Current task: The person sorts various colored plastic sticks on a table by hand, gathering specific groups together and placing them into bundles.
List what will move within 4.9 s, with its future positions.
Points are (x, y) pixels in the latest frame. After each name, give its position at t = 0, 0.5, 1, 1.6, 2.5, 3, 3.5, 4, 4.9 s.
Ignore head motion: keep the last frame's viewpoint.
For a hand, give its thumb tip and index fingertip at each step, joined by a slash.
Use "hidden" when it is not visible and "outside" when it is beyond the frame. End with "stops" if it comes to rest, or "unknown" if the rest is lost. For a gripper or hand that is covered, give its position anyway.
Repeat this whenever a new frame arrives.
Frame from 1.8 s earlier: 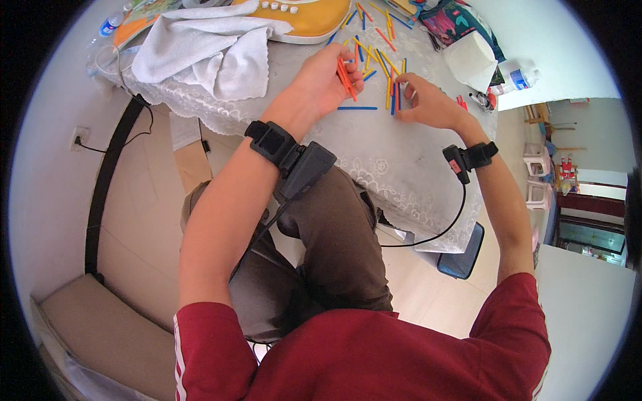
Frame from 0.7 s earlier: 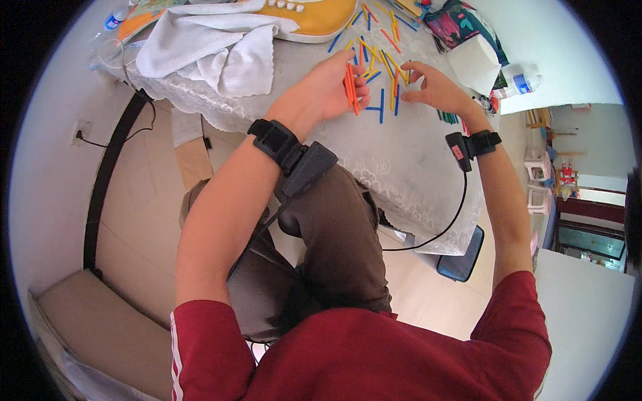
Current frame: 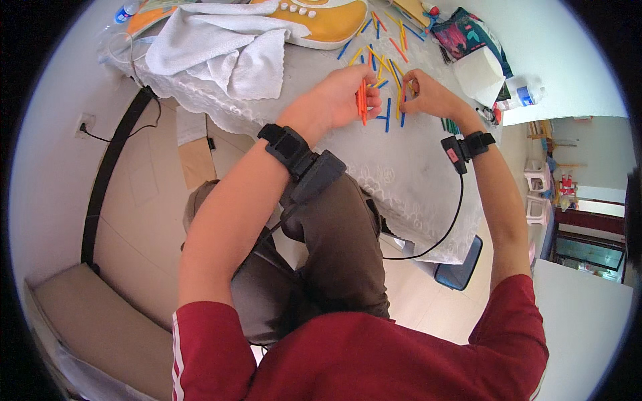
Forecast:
bundle of orange plastic sticks: (362, 101) (366, 103) (347, 87) (356, 95) (342, 58) (368, 46) (356, 38) (315, 63) (324, 69)
left hand: (376, 77)/(376, 84) (368, 69)/(379, 88) (349, 56)/(357, 69) (355, 42)/(365, 65) (338, 30)/(348, 47) (390, 49)/(379, 52) (381, 42)/(363, 54) (304, 33)/(319, 48) (315, 28)/(323, 45)
right hand: (405, 106)/(406, 82) (390, 89)/(379, 63) (367, 67)/(377, 73) (355, 86)/(358, 91) (341, 76)/(346, 70) (376, 39)/(363, 39) (369, 29)/(360, 33) (395, 49)/(403, 58) (405, 40)/(413, 50)

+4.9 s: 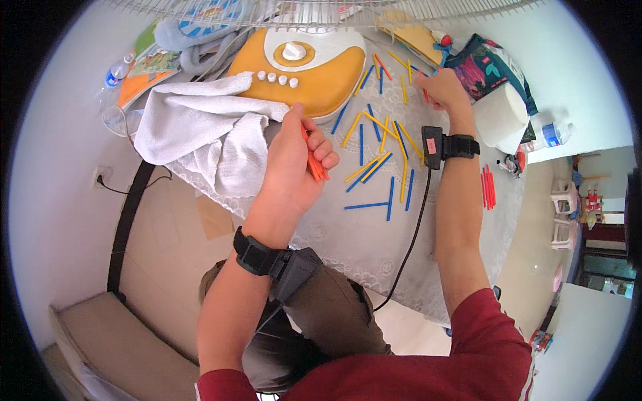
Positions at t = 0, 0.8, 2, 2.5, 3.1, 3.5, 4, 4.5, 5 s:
bundle of orange plastic sticks: (313, 158) (293, 164) (315, 257) (353, 295) (335, 309) (375, 259) (461, 247) (494, 230) (483, 242)
left hand: (298, 105)/(309, 127) (299, 105)/(310, 129) (342, 126)/(354, 141) (415, 226)/(393, 206) (373, 152)/(383, 180) (361, 142)/(386, 165) (390, 180)/(391, 190) (378, 186)/(375, 196) (380, 194)/(374, 204)
right hand: (415, 83)/(425, 95) (377, 61)/(392, 70) (386, 174)/(374, 174) (393, 168)/(376, 166) (396, 182)/(376, 169) (357, 208)/(361, 175) (449, 225)/(447, 214) (486, 222)/(490, 220) (484, 216)/(491, 215)

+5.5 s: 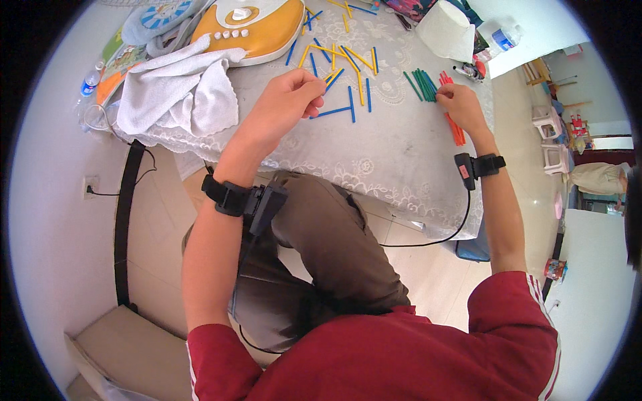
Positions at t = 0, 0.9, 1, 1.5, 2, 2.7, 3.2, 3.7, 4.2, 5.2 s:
bundle of blue plastic sticks: hidden (381, 85) (373, 86) (369, 92) (370, 93) (373, 99) (355, 105) (287, 54) (281, 61) (243, 83)
left hand: (323, 84)/(324, 94) (319, 106)/(312, 104) (328, 115)/(320, 109) (331, 117)/(320, 113) (328, 90)/(319, 89) (328, 91)/(318, 88) (318, 80)/(310, 86) (292, 66)/(300, 73) (270, 41)/(299, 42) (232, 67)/(229, 70)
right hand: (441, 96)/(441, 93) (395, 97)/(404, 104) (381, 100)/(393, 107) (370, 90)/(382, 101) (371, 86)/(379, 96) (366, 92)/(379, 99) (351, 94)/(363, 94) (286, 52)/(299, 61) (274, 56)/(289, 52) (317, 101)/(338, 81)

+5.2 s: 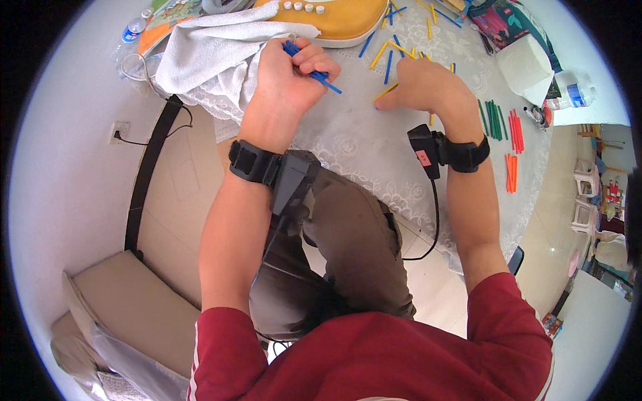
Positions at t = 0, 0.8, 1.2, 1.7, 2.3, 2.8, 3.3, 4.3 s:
bundle of blue plastic sticks: (308, 65) (345, 86) (343, 79) (334, 72) (346, 86) (340, 94) (349, 91) (342, 85)
left hand: (298, 45)/(294, 47) (333, 45)/(350, 63) (339, 41)/(346, 55) (323, 33)/(333, 51) (346, 48)/(353, 64) (344, 50)/(334, 63) (359, 53)/(346, 63) (343, 48)/(342, 57)
right hand: (383, 105)/(409, 89) (378, 104)/(380, 54) (357, 124)/(337, 50) (380, 83)/(372, 37) (379, 89)/(386, 51) (360, 61)/(380, 33) (373, 56)/(384, 38) (386, 80)/(385, 74)

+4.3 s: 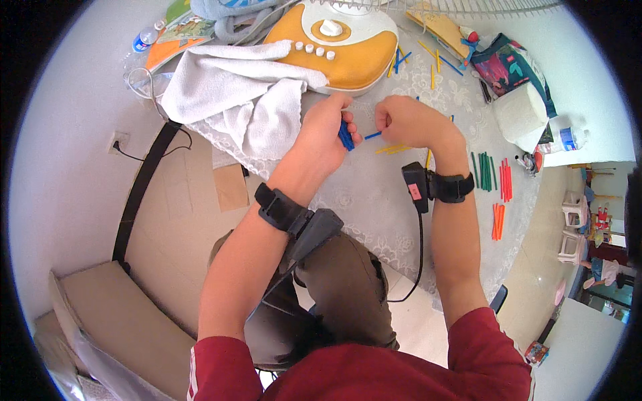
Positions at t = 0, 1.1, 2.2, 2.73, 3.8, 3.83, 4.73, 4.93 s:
bundle of blue plastic sticks: (345, 134) (344, 130) (340, 120) (353, 119) (352, 116) (353, 117) (370, 137) (389, 140)
left hand: (350, 97)/(349, 106) (356, 89)/(357, 98) (330, 85)/(332, 98) (338, 85)/(346, 96) (344, 80)/(348, 90) (346, 81)/(348, 91) (369, 94)/(371, 105) (393, 102)/(394, 116)
right hand: (388, 131)/(386, 124) (400, 59)/(412, 71) (422, 130)/(420, 94) (417, 124)/(421, 91) (437, 116)/(446, 125) (441, 124)/(449, 132) (423, 126)/(432, 139) (442, 130)/(449, 144)

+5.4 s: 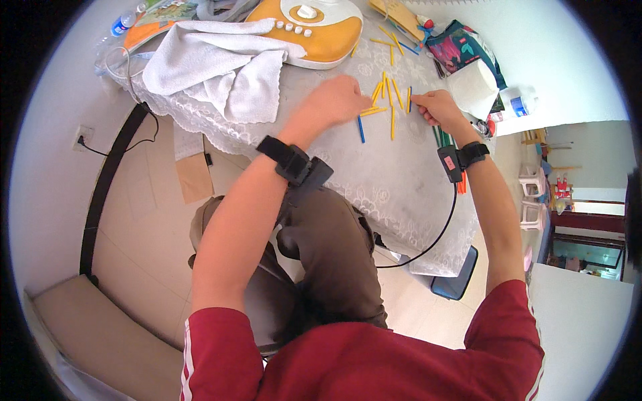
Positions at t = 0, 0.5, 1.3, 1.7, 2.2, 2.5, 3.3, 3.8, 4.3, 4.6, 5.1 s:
bundle of blue plastic sticks: hidden hidden (343, 101) (343, 136) (358, 111) (364, 108) (389, 92) (376, 90) (384, 130) (395, 137) (391, 121)
left hand: (367, 100)/(352, 98) (355, 129)/(344, 119) (358, 110)/(336, 121) (390, 105)/(382, 114) (361, 88)/(361, 90) (360, 71)/(366, 88) (405, 105)/(393, 85) (402, 99)/(386, 96) (417, 105)/(412, 114) (421, 135)/(417, 130) (408, 96)/(402, 95)
right hand: (414, 101)/(420, 110) (413, 103)/(419, 111) (411, 57)/(415, 52) (410, 57)/(414, 54) (406, 73)/(411, 82) (370, 104)/(377, 108) (391, 87)/(369, 86) (386, 96)/(359, 89) (370, 153)/(417, 88) (379, 163)/(417, 100) (407, 113)/(403, 118)

